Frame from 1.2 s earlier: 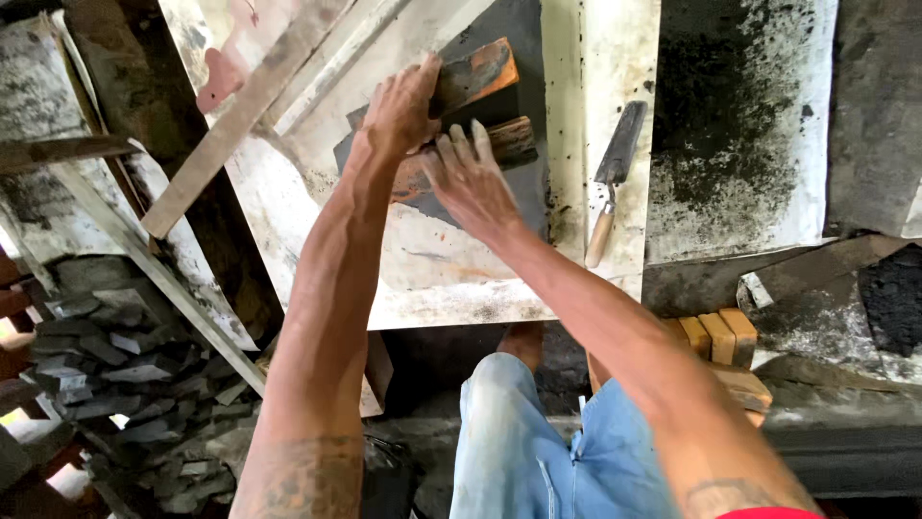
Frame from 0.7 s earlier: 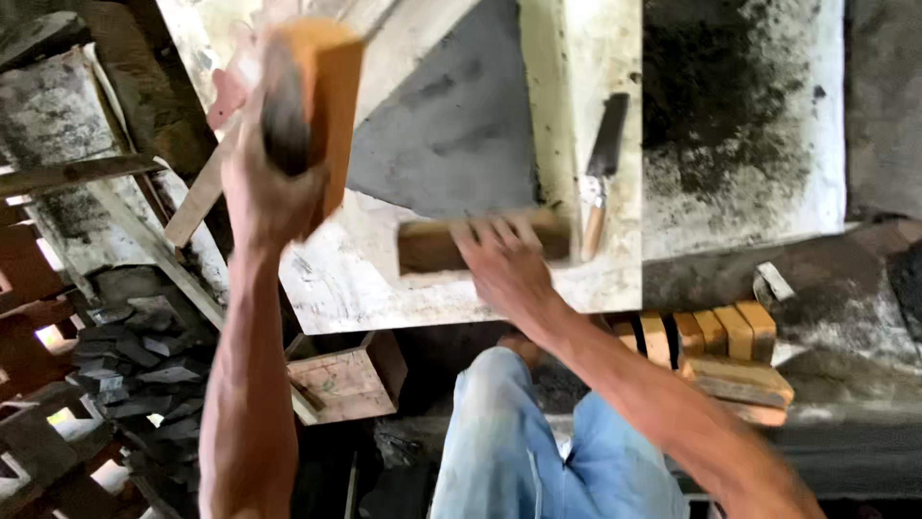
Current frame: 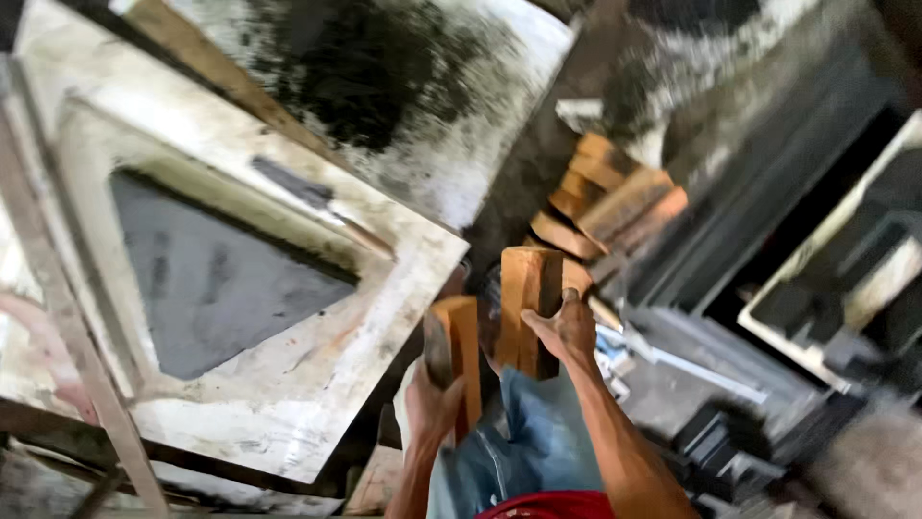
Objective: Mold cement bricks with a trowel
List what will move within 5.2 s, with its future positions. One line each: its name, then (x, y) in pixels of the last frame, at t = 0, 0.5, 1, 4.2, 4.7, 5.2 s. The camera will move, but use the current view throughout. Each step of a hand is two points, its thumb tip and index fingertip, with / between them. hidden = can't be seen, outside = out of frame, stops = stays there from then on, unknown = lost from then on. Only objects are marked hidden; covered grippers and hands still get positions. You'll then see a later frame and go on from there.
orange brick with cement stains: (452, 360) (518, 315) (500, 325) hidden hidden hidden
orange brick with cement stains: (530, 307) (570, 354) (527, 340) hidden hidden hidden
left hand: (467, 382)/(436, 362) (521, 337)/(500, 315) (497, 341)/(488, 328) unknown
right hand: (526, 314)/(554, 306) (566, 358)/(593, 360) (520, 343)/(532, 347) outside outside outside

